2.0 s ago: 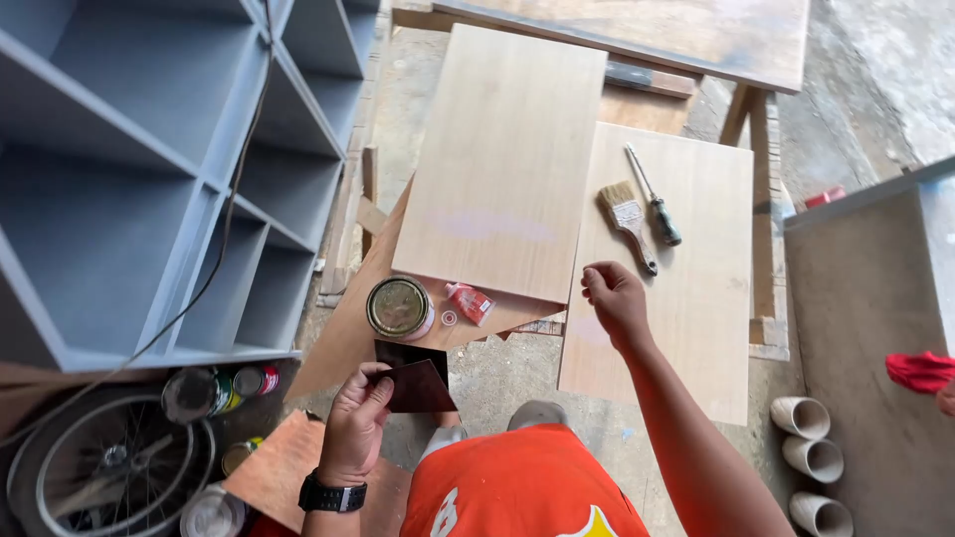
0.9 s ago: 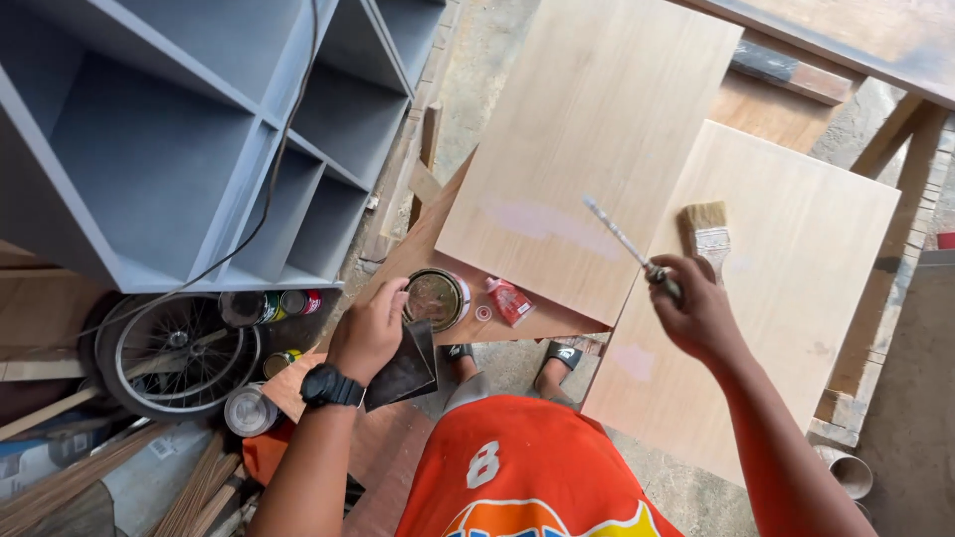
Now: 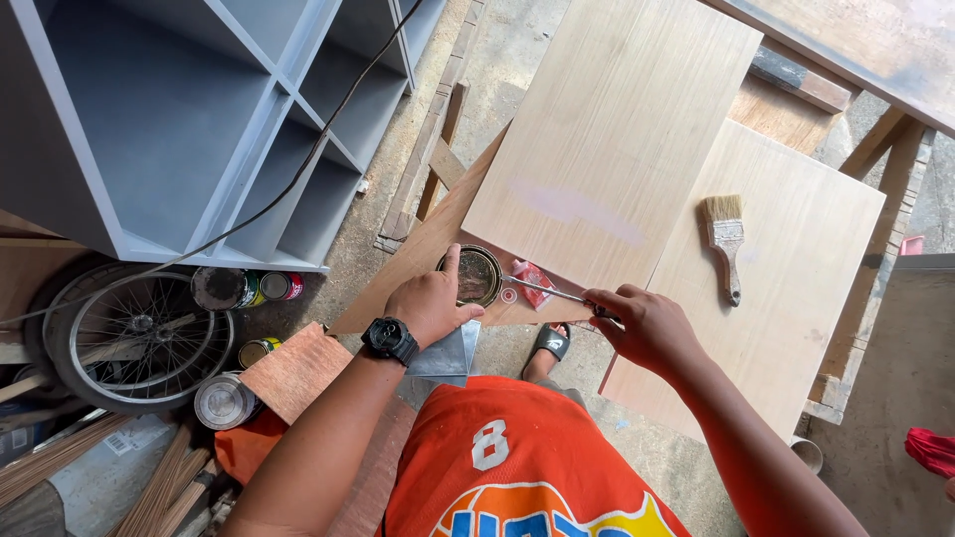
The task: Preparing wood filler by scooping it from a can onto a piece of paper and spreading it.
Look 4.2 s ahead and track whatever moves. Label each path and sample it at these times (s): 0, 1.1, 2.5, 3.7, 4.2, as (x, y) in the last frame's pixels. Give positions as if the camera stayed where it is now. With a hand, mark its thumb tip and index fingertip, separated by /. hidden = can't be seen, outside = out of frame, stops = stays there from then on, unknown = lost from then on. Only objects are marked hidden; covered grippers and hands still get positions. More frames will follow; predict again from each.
screwdriver with green-black handle: (579, 300) (580, 277) (607, 283) (540, 303) (553, 304)
round metal can lid: (472, 277) (472, 277) (626, 269) (606, 274) (606, 274)
dark square metal scraper: (440, 355) (438, 354) (381, 324) (389, 286) (403, 265)
thin grey metal scraper: hidden hidden hidden (357, 322) (378, 325)
left hand: (481, 310)/(447, 244) (482, 315)/(444, 246) (368, 310)/(371, 311) (360, 285)/(361, 281) (387, 280)/(391, 278)
right hand: (595, 320)/(588, 297) (571, 308)/(572, 291) (618, 296)/(628, 295) (557, 342)/(566, 306) (576, 347)/(593, 322)

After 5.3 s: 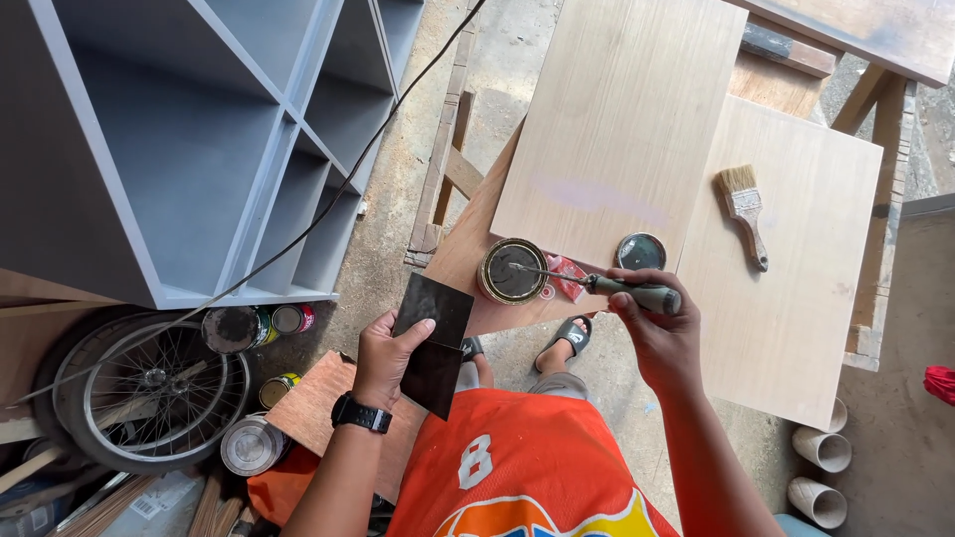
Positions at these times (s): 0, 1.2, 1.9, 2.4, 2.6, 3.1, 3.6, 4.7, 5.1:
screwdriver with green-black handle: (591, 283) (553, 279) (547, 274) (544, 260) (552, 261) (542, 269) (539, 266) (557, 258) (571, 271)
dark square metal scraper: (436, 312) (460, 336) (499, 351) (496, 347) (494, 349) (493, 344) (491, 345) (489, 339) (483, 340)
thin grey metal scraper: (431, 377) (424, 404) (468, 412) (464, 409) (461, 411) (464, 406) stops
left hand: (436, 321)/(426, 315) (453, 329)/(459, 339) (504, 348)/(508, 303) (502, 345)/(504, 298) (499, 346)/(505, 297) (491, 347)/(490, 283) (490, 345)/(492, 282) stops
right hand: (613, 293)/(625, 278) (550, 292)/(559, 274) (546, 287)/(547, 266) (547, 270)/(555, 253) (552, 268)/(563, 251) (540, 280)/(546, 261) (543, 282)/(543, 262) (541, 255)/(562, 263) (585, 261)/(598, 275)

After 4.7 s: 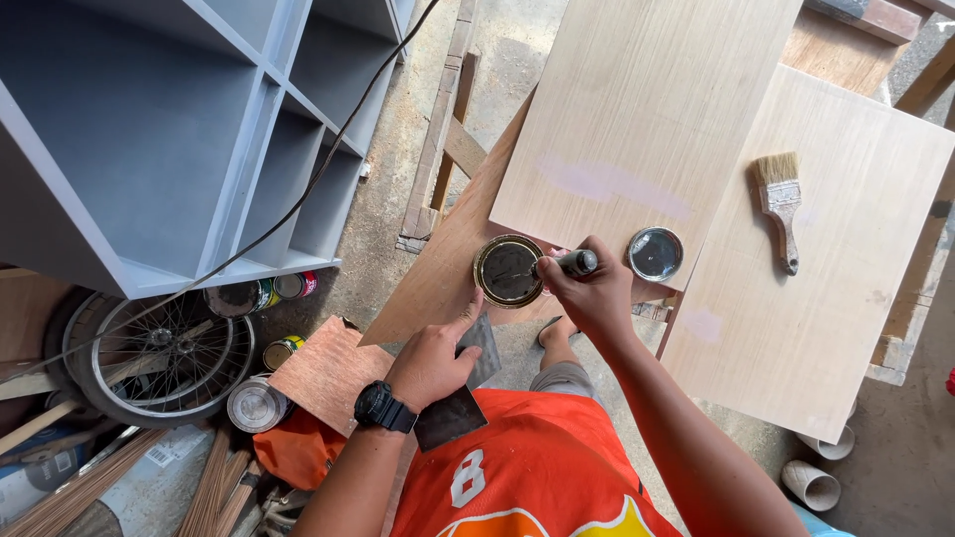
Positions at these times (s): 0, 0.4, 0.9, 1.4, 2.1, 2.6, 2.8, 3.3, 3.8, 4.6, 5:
screwdriver with green-black handle: (555, 264) (568, 283) (623, 304) (660, 329) (610, 359) (603, 366) (601, 367) (601, 371) (598, 393) (601, 380) (607, 377)
dark square metal scraper: (475, 351) (469, 350) (440, 343) (461, 331) (462, 330) (461, 334) (457, 341) (460, 345) (461, 345) (469, 337) (474, 344)
thin grey metal scraper: (449, 418) (443, 417) (444, 394) (424, 408) (411, 403) (416, 407) (410, 419) (421, 423) (418, 416) (428, 418) (434, 419)
left hand: (476, 352)/(480, 286) (470, 352)/(482, 289) (436, 343)/(430, 342) (459, 309)/(459, 328) (441, 319)/(444, 337) (449, 313)/(450, 325) (457, 314)/(456, 327) (464, 318)/(462, 332) (463, 318)/(462, 330) (465, 314)/(471, 327) (474, 320)/(479, 337)
right hand: (538, 260)/(560, 270) (585, 272)/(599, 287) (664, 306)/(668, 305) (726, 326)/(720, 324) (652, 381)/(649, 345) (642, 379)/(633, 363) (639, 382)/(628, 355) (631, 382)/(623, 357) (628, 421)/(611, 372) (625, 397)/(607, 356) (624, 389)/(612, 354)

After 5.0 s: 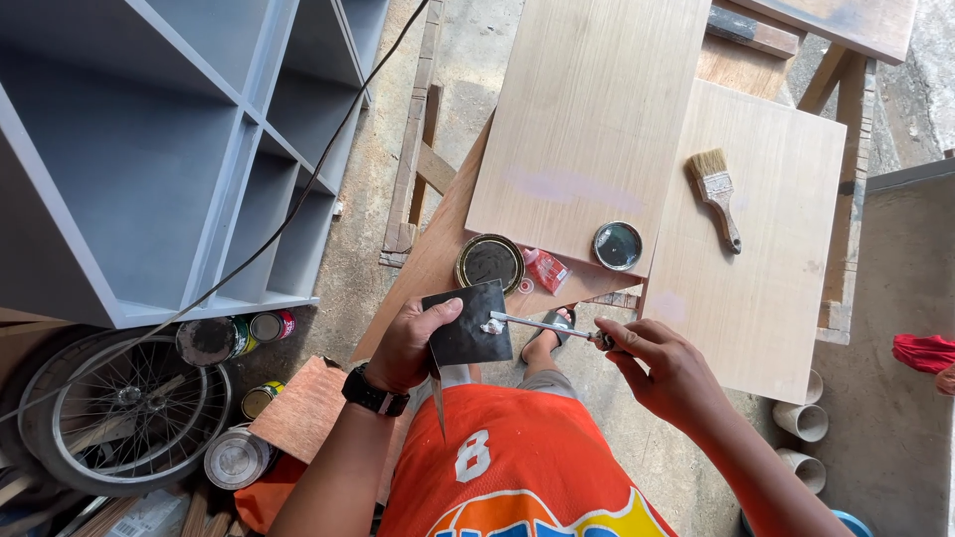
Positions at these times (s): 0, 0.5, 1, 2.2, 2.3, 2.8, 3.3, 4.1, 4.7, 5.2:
screwdriver with green-black handle: (591, 337) (583, 329) (609, 271) (426, 261) (426, 260) stops
round metal can lid: (616, 245) (616, 245) (616, 245) (616, 245) (616, 245) (616, 245) (616, 245) (586, 225) (491, 268) (488, 264)
dark square metal scraper: (467, 324) (468, 324) (426, 328) (373, 381) (374, 381) (374, 378) (389, 346) (412, 328) (396, 340) (400, 335)
thin grey metal scraper: (437, 398) (416, 400) (398, 401) (339, 466) (339, 466) (341, 463) (347, 424) (365, 402) (353, 418) (354, 411)
left hand: (465, 302)/(471, 317) (458, 305)/(466, 315) (412, 315)/(417, 321) (354, 370)/(352, 423) (353, 370)/(364, 413) (354, 368)/(379, 413) (365, 337)/(377, 360) (396, 315)/(402, 350) (383, 335)/(380, 358) (389, 324)/(382, 348)
right hand: (608, 353)/(593, 321) (605, 343)/(596, 330) (606, 299)/(616, 288) (411, 290)/(421, 272) (411, 288)/(418, 279) (394, 305)/(412, 262) (565, 300)/(570, 294) (556, 254)/(588, 197) (489, 313)/(499, 232) (474, 292)/(481, 245)

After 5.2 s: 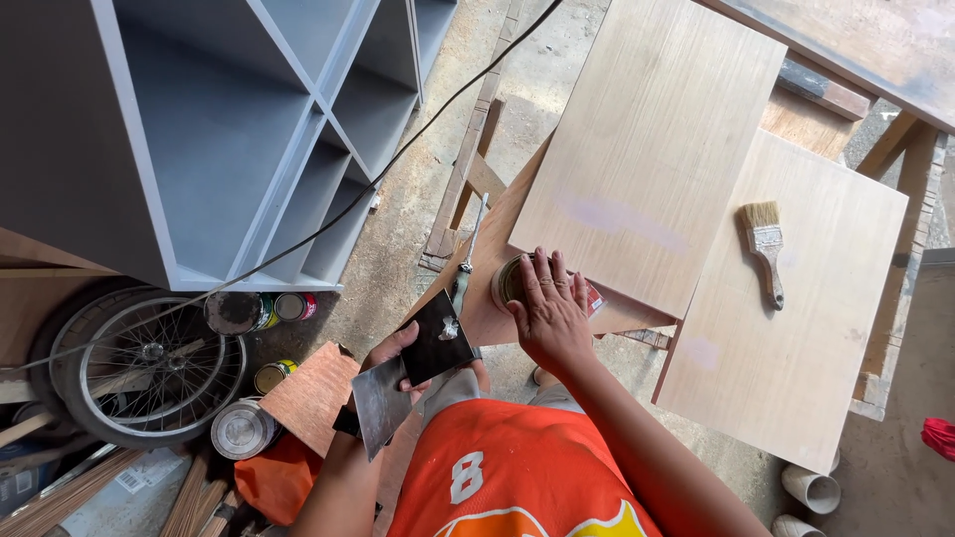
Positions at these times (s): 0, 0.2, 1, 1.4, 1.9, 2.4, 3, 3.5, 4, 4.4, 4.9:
red hardener tube: (594, 300) (594, 300) (572, 284) (613, 301) (665, 305) (623, 302) (642, 312) (653, 326) (661, 329) (666, 332) (679, 330)
dark square metal scraper: (436, 337) (436, 333) (449, 326) (457, 329) (498, 325) (507, 329) (511, 330) (527, 334) (535, 337) (539, 337) (559, 337)
thin grey metal scraper: (382, 404) (382, 399) (388, 397) (393, 401) (422, 391) (425, 400) (430, 402) (441, 400) (452, 403) (456, 406) (474, 416)
left hand: (427, 325)/(417, 347) (424, 326)/(409, 353) (430, 338)/(423, 340) (436, 341)/(425, 343) (479, 332)/(476, 335) (481, 332)/(483, 335) (491, 332)/(495, 331) (500, 334)/(498, 340) (510, 338)/(510, 343) (515, 339)/(512, 342) (536, 342)/(535, 345)
right hand: (510, 305)/(523, 260) (514, 296)/(534, 247) (575, 305)/(589, 281) (603, 305)/(615, 304) (670, 310)/(670, 302) (649, 295)/(613, 279) (641, 313)/(620, 279) (634, 320)/(625, 293) (645, 323)/(634, 296) (646, 321)/(642, 302) (655, 314)/(648, 320)

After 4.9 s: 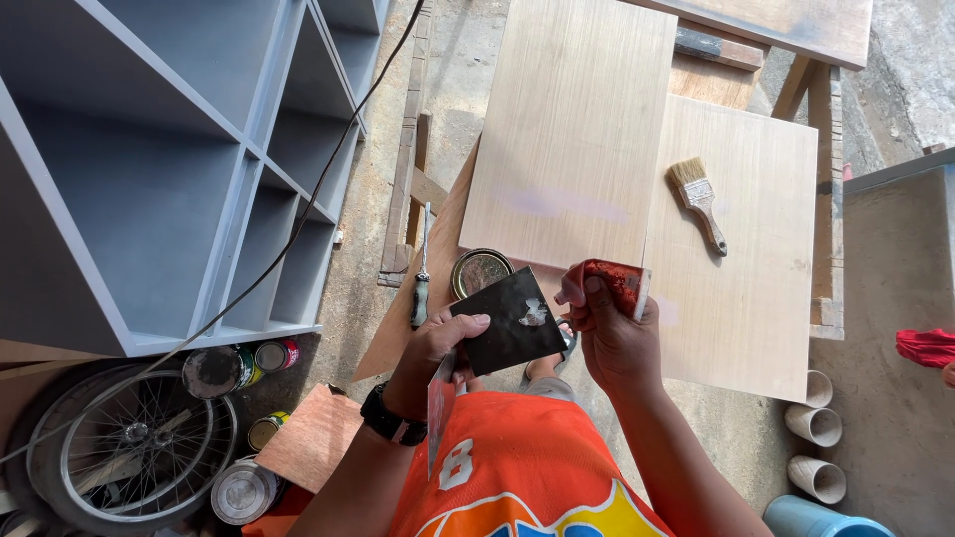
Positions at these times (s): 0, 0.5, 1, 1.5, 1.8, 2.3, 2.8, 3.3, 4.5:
red hardener tube: (604, 286) (600, 281) (600, 280) (598, 280) (599, 280) (596, 278) (594, 277) (587, 288) (550, 282)
dark square metal scraper: (507, 321) (511, 319) (514, 317) (519, 316) (523, 313) (522, 310) (524, 312) (519, 315) (444, 312)
thin grey metal scraper: (440, 413) (442, 409) (442, 408) (447, 409) (449, 407) (448, 404) (449, 401) (450, 405) (386, 406)
left hand: (487, 329)/(486, 333) (488, 320)/(487, 327) (487, 321)/(487, 326) (491, 320)/(492, 323) (489, 326)/(495, 328) (491, 321)/(496, 323) (492, 320)/(499, 322) (492, 321)/(496, 328) (420, 325)/(418, 325)
right hand: (584, 277)/(579, 284) (581, 269)/(575, 287) (581, 269)/(572, 293) (588, 269)/(572, 268) (588, 270)/(575, 260) (585, 265)/(570, 257) (580, 267)/(566, 258) (583, 275)/(566, 269) (559, 282)/(562, 279)

